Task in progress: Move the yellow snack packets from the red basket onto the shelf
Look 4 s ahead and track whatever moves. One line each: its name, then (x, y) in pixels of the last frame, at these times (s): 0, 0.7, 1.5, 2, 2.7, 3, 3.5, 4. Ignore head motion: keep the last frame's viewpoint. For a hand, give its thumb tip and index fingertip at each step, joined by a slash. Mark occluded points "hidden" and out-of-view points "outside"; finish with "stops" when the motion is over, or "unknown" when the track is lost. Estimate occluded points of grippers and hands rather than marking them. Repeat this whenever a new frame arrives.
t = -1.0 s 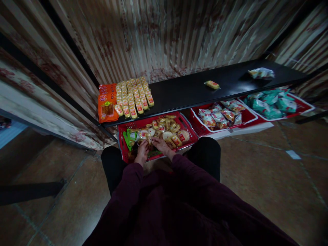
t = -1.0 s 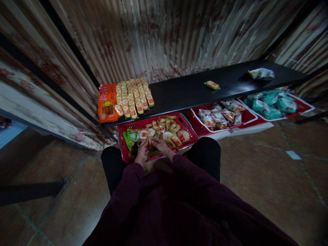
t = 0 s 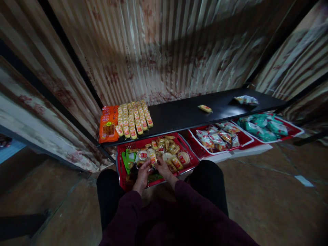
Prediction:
yellow snack packet with red label: (153, 159) (157, 152) (156, 132) (155, 128) (152, 126) stops
left hand: (151, 167)/(151, 162) (154, 159)/(154, 153) (155, 140)/(155, 134) (153, 136)/(154, 130) (151, 134)/(152, 128) stops
right hand: (153, 163)/(153, 157) (155, 155)/(154, 147) (155, 137)/(157, 129) (153, 132)/(155, 125) stops

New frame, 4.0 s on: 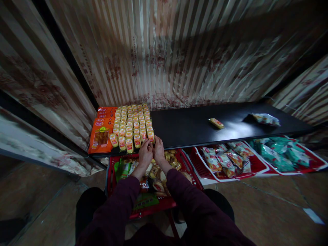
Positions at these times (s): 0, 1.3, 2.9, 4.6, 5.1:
left hand: (149, 148)/(152, 141) (151, 149)/(153, 141) (137, 188)/(138, 183) (142, 177)/(142, 176) (141, 176)/(142, 175)
right hand: (152, 143)/(154, 136) (154, 145)/(156, 136) (151, 186)/(147, 183) (139, 182)/(138, 179) (143, 183)/(142, 176)

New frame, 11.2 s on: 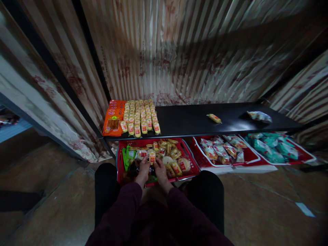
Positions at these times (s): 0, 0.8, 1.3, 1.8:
yellow snack packet with red label: (152, 157) (153, 143) (152, 133) (151, 129)
left hand: (152, 163)/(150, 155) (152, 149)/(151, 145) (150, 139)/(150, 136) (150, 137)/(150, 132)
right hand: (155, 162)/(154, 158) (157, 149)/(157, 144) (155, 140)/(155, 135) (155, 136)/(154, 131)

